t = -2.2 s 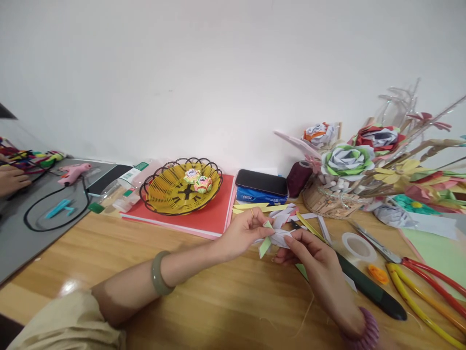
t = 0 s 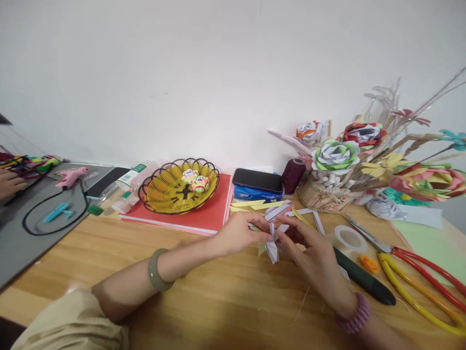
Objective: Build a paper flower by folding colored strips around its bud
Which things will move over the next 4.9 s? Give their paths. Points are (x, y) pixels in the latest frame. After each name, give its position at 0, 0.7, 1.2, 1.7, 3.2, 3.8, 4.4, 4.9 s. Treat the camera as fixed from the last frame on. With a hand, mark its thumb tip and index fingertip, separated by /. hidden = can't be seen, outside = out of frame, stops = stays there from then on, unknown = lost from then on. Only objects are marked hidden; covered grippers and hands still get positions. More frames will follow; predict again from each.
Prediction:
left hand: (275, 240)/(273, 232) (273, 234)/(280, 225) (270, 239)/(279, 232) (272, 242)/(276, 239) (267, 245)/(272, 244) (276, 250)/(270, 248) (273, 249)/(275, 247) (272, 247)/(275, 247)
right hand: (279, 231)/(275, 220) (286, 239)/(274, 228) (287, 244)/(275, 233) (286, 246)/(276, 240) (286, 253)/(277, 254) (292, 254)/(284, 257) (292, 253)/(283, 258) (287, 249)/(280, 251)

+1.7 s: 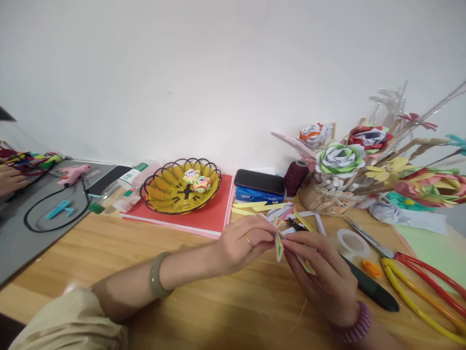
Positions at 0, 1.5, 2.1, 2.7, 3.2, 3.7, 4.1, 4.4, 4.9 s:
left hand: (275, 245)/(279, 242) (269, 248)/(274, 247) (279, 253)/(273, 251) (275, 252)/(278, 251) (274, 250)/(277, 250) (275, 247)/(274, 249) (275, 247)/(281, 248) stops
right hand: (288, 249)/(279, 243) (289, 256)/(280, 257) (294, 258)/(286, 260) (294, 257)/(285, 261) (290, 253)/(282, 254) stops

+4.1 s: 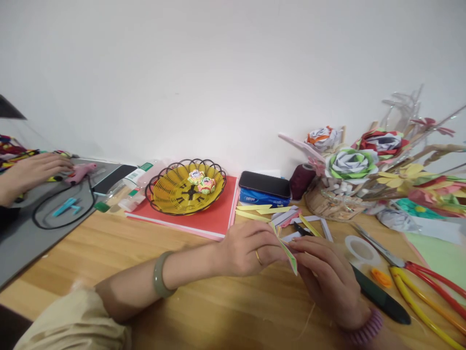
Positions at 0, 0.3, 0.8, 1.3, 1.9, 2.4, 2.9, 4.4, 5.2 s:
folded multicolored paper-strip flower: (285, 248) (284, 247) (285, 247) (287, 251) (286, 250) (285, 250) (278, 250) (271, 264) (267, 261)
left hand: (282, 254)/(289, 255) (282, 255)/(286, 255) (283, 253)/(286, 253) (284, 253)/(285, 252) (281, 255)/(280, 255) (279, 253)/(276, 255) (282, 247)/(277, 238) (282, 253)/(273, 244) (273, 259)/(271, 248)
right hand: (298, 256)/(290, 260) (296, 256)/(290, 260) (297, 256)/(288, 258) (296, 255)/(288, 258) (297, 256)/(287, 260) (293, 256)/(286, 263) (288, 241)/(290, 246) (274, 259)/(272, 257) (270, 255)/(268, 257)

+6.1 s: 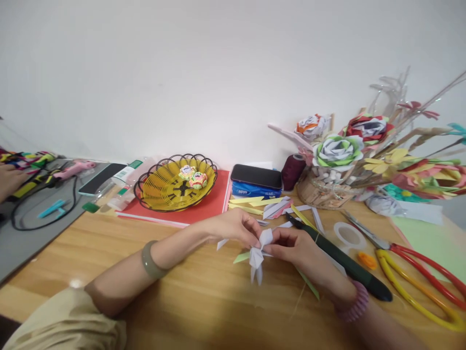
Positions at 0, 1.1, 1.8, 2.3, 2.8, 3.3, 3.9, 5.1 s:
folded multicolored paper-strip flower: (258, 253) (260, 241) (262, 243) (261, 246) (264, 248) (269, 229) (271, 226) (272, 221)
left hand: (262, 251)/(262, 244) (265, 236)/(261, 230) (264, 239)/(261, 235) (259, 239)/(257, 239) (257, 237)/(263, 237) (268, 220)/(264, 217) (261, 229)/(265, 233) (268, 226)/(258, 223)
right hand: (261, 249)/(263, 251) (267, 236)/(268, 237) (266, 237)/(267, 238) (266, 239)/(267, 244) (271, 243)/(269, 244) (283, 234)/(278, 229) (269, 230)/(270, 235) (276, 231)/(277, 239)

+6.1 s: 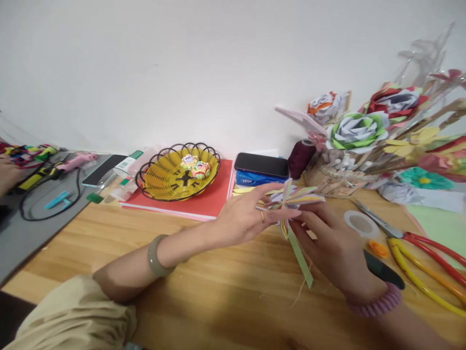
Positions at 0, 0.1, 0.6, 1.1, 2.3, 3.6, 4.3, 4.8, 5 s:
folded multicolored paper-strip flower: (285, 204) (285, 207) (278, 217) (280, 215) (279, 214) (283, 217) (279, 214) (282, 215) (278, 216)
left hand: (274, 219)/(295, 215) (276, 220)/(294, 216) (276, 216)/(269, 216) (281, 217)/(267, 216) (276, 209)/(270, 207) (273, 225)/(275, 201) (275, 218)/(282, 206) (270, 216)/(278, 210) (266, 219)/(281, 215)
right hand: (294, 219)/(287, 218) (292, 222)/(286, 221) (280, 221)/(278, 221) (286, 218)/(288, 230) (288, 215)/(293, 231) (281, 224)/(279, 212) (285, 223)/(280, 217) (302, 208)/(296, 199) (284, 218)/(282, 212)

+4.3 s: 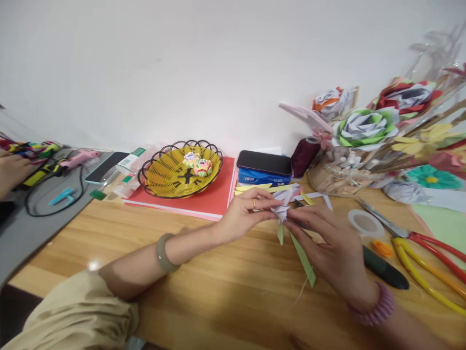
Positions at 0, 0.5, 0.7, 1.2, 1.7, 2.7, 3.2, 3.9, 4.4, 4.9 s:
folded multicolored paper-strip flower: (282, 212) (285, 213) (281, 215) (283, 218) (287, 222) (291, 226) (289, 225) (287, 222) stops
left hand: (278, 216)/(286, 205) (273, 214)/(282, 208) (269, 217)/(285, 214) (282, 221)/(287, 213) (281, 225)/(289, 219) (284, 235)/(288, 227) (281, 235)/(286, 230) stops
right hand: (288, 221)/(283, 216) (307, 207)/(300, 197) (288, 216)/(285, 211) (290, 223)/(286, 214) (294, 229)/(291, 225) (302, 237)/(293, 236) (302, 239)/(290, 236) stops

